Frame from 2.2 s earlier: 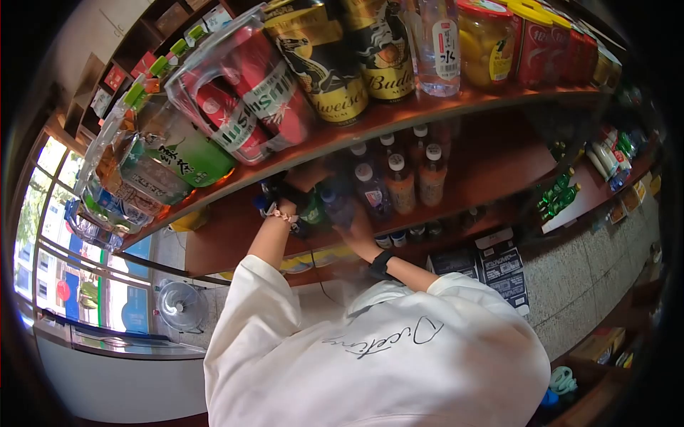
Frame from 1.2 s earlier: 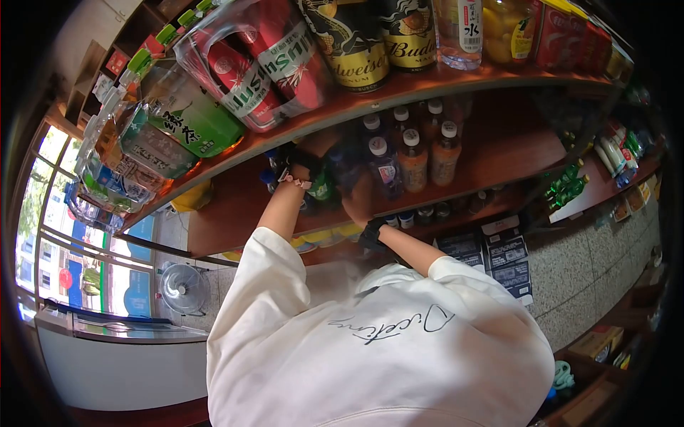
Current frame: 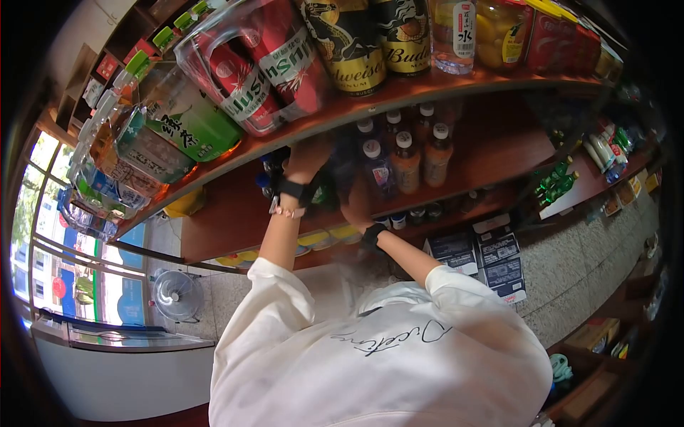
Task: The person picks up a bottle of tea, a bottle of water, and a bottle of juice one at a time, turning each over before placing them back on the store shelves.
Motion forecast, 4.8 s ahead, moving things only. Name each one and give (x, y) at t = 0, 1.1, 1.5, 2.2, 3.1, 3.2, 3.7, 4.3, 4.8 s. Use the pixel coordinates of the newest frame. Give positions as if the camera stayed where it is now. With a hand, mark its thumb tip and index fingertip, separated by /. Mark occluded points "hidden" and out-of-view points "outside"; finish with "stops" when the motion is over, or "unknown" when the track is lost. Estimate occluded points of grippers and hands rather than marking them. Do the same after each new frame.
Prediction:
blue water bottle: hidden (616, 171) (616, 171) (616, 171) (616, 171) (617, 171) (615, 181) (633, 279) (616, 329)
left hand: (328, 138)/(325, 126) (473, 372)/(480, 364) (543, 392)/(547, 388) (618, 305)/(616, 304) (632, 201)/(628, 200) (630, 192)/(627, 191) (625, 194)/(619, 187) (645, 273)/(642, 276) (631, 322)/(621, 334)
right hand: (341, 189)/(352, 173) (500, 374)/(498, 372) (545, 391)/(546, 389) (607, 321)/(607, 320) (630, 184)/(631, 180) (627, 169)/(629, 165) (625, 176)/(626, 173) (652, 275)/(652, 266) (633, 331)/(633, 321)

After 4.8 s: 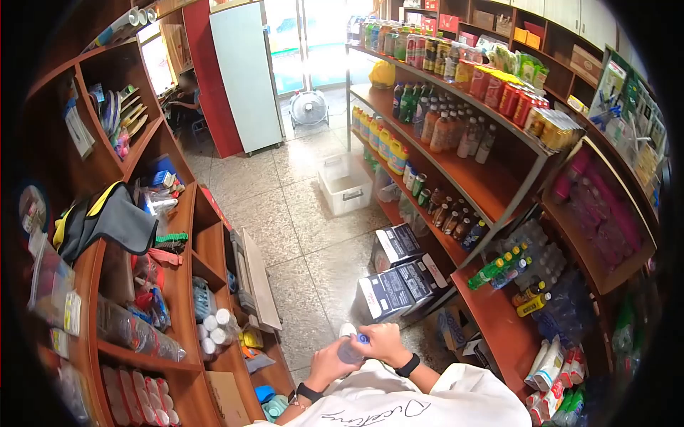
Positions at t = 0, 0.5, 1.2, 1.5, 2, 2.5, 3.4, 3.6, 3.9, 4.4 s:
blue water bottle: (353, 348) (333, 256) (318, 166) (329, 150) (361, 136) (401, 113) (411, 111) stops
left hand: (363, 362)/(347, 340) (336, 262)/(331, 242) (319, 165)/(318, 158) (326, 146)/(328, 139) (352, 132)/(357, 122) (391, 116)/(395, 110) (402, 114)/(406, 111) (402, 117)/(406, 112) (401, 116)/(406, 113) (351, 155)/(357, 160)
right hand: (352, 337)/(369, 339) (331, 235)/(346, 240) (307, 165)/(322, 156) (316, 149)/(334, 141) (351, 135)/(370, 134) (393, 111)/(408, 109) (402, 115)/(412, 112) (402, 116)/(413, 113) (399, 123)/(408, 123) (372, 171)/(373, 170)

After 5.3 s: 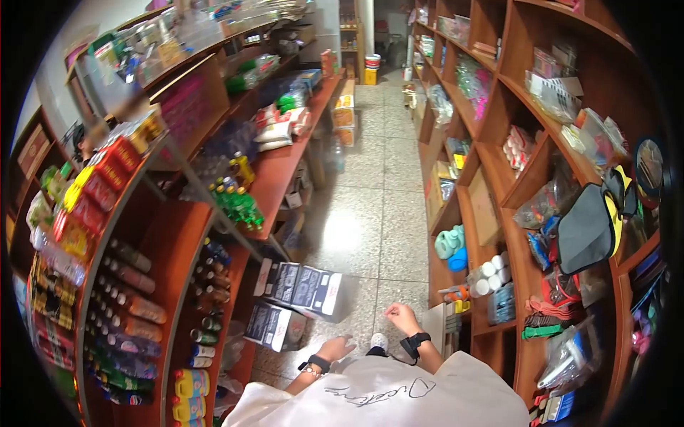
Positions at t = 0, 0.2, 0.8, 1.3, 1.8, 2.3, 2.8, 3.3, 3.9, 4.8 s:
brown tea bottle with yellow cap: (238, 174) (238, 174) (238, 174) (238, 174) (238, 174) (239, 171) (247, 178) (277, 178) (363, 243) (279, 298)
left hand: (354, 346)/(350, 337) (392, 318)/(390, 309) (343, 245)/(337, 242) (319, 202)/(315, 202) (273, 192)/(268, 194) (244, 163)/(235, 169) (244, 169)/(236, 173) (279, 164)/(264, 169) (350, 205)/(359, 227) (289, 274)/(275, 294)
right hand: (389, 316)/(387, 314) (420, 289)/(420, 286) (401, 245)/(401, 244) (336, 178)/(335, 178) (284, 191)/(282, 192) (239, 159)/(235, 155) (240, 168)/(239, 164) (270, 154)/(262, 158) (364, 201)/(350, 217) (299, 282)/(281, 294)

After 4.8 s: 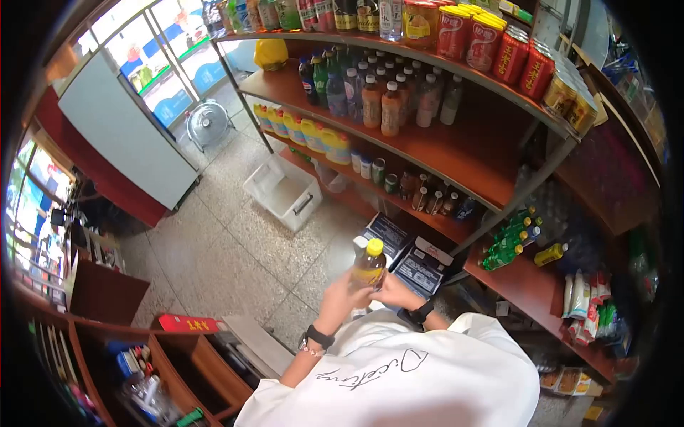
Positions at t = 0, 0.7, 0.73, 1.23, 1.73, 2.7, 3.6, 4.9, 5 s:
brown tea bottle with yellow cap: (369, 267) (402, 146) (403, 139) (422, 115) stops
left hand: (371, 290)/(357, 267) (380, 177)/(382, 155) (382, 173)/(384, 150) (407, 153)/(414, 141) (415, 147)/(422, 140) (347, 292)/(346, 289) (433, 346)/(432, 342) (570, 258)/(563, 241) (571, 255)/(564, 244)
right hand: (368, 296)/(365, 272) (385, 149)/(406, 137) (388, 142)/(408, 130) (410, 118)/(427, 110) (416, 116)/(431, 109) (360, 396)/(358, 395) (418, 410)/(415, 410) (563, 266)/(567, 252) (561, 261)/(562, 250)

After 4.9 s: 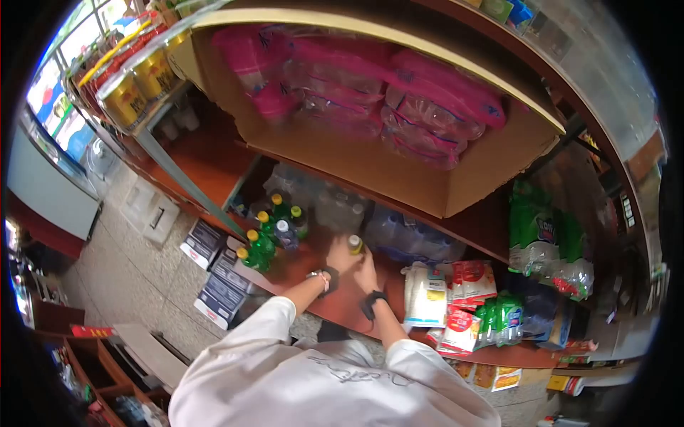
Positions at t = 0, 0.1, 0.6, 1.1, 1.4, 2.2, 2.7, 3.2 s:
yellow juice bottle with white cap: (355, 247) (355, 246) (314, 295) (223, 376) (193, 391) (124, 331) (122, 282) (110, 236)
left hand: (361, 256)/(347, 234) (364, 252)/(353, 236) (317, 305)/(304, 291) (215, 398)/(200, 383) (197, 413)/(181, 403) (122, 345)/(117, 337) (117, 296)/(114, 287) (93, 246)/(96, 237)
right hand: (357, 266)/(364, 247) (358, 258)/(360, 244) (316, 303)/(315, 289) (224, 395)/(214, 374) (184, 411)/(172, 393) (111, 345)/(105, 326) (104, 291)/(107, 273) (91, 240)/(99, 228)

